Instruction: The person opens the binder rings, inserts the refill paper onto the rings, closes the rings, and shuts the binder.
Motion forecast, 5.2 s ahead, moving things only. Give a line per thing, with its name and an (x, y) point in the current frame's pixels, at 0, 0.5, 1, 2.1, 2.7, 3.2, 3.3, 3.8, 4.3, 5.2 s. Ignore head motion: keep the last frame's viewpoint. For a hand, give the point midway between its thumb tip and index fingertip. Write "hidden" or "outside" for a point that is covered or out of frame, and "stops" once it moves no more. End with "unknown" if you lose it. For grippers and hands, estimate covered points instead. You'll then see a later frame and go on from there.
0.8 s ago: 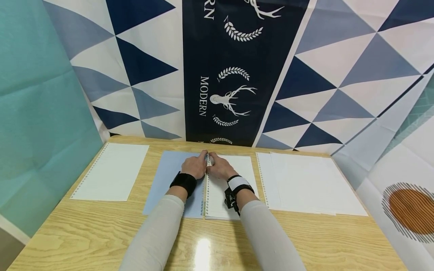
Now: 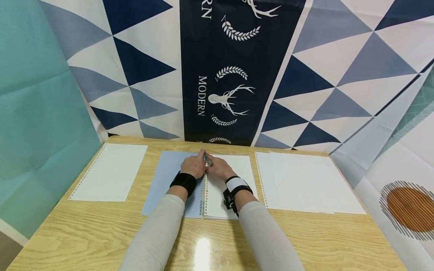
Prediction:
left hand: (212, 156) (212, 156) (211, 157) (210, 157) (211, 156) (211, 159) (211, 160) (212, 185) (211, 207) (208, 208)
right hand: (212, 160) (213, 159) (214, 160) (214, 159) (213, 162) (213, 166) (211, 167) (214, 195) (208, 206) (212, 209)

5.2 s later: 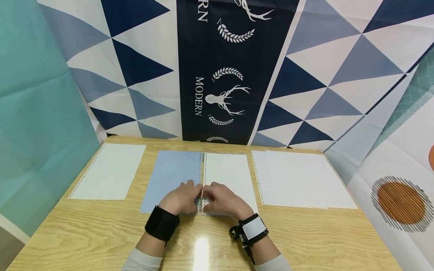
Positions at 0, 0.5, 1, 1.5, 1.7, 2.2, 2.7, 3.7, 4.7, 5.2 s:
white punched refill paper: (109, 171) (109, 171) (109, 171) (109, 171) (109, 171) (109, 171) (109, 171) (109, 171) (126, 172) (141, 175)
left hand: (206, 206) (205, 206) (204, 205) (204, 205) (203, 204) (203, 204) (197, 189) unknown
right hand: (210, 206) (211, 206) (210, 206) (209, 205) (210, 205) (210, 205) (205, 194) (165, 183) (159, 180) (155, 185)

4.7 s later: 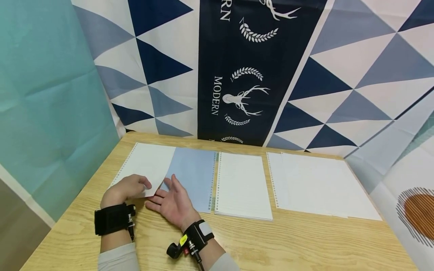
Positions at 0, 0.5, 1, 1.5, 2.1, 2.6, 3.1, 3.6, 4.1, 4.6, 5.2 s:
white punched refill paper: (144, 169) (159, 172) (163, 174) (165, 178) (165, 172) (173, 163) (178, 157) (185, 155) (196, 153) (207, 152) (219, 150)
left hand: (152, 189) (154, 181) (154, 183) (154, 180) (150, 163) (150, 150) (156, 142) (163, 140) (174, 140) (188, 140) (196, 141)
right hand: (175, 177) (171, 183) (186, 181) (186, 181) (185, 177) (194, 169) (201, 163) (211, 159) (224, 157) (236, 156) (250, 154)

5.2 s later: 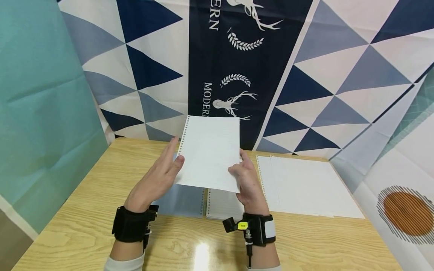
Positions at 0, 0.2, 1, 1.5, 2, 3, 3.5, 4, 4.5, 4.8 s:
white punched refill paper: (210, 153) (212, 153) (219, 152) (225, 154) (231, 156) (237, 158) (237, 158) (239, 159) (240, 162) (240, 164)
left hand: (187, 145) (189, 146) (199, 150) (203, 152) (206, 154) (217, 158) unknown
right hand: (239, 157) (242, 156) (249, 154) (254, 157) (261, 159) (267, 162) (268, 162) (269, 162) stops

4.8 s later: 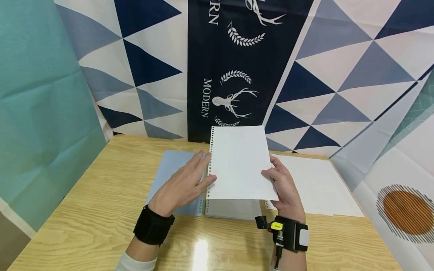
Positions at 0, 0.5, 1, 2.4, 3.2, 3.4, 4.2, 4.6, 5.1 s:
white punched refill paper: (240, 163) (239, 164) (238, 166) (238, 170) (237, 172) (237, 173) (235, 174) stops
right hand: (271, 163) (268, 165) (266, 166) (264, 168) (262, 170) (261, 170) stops

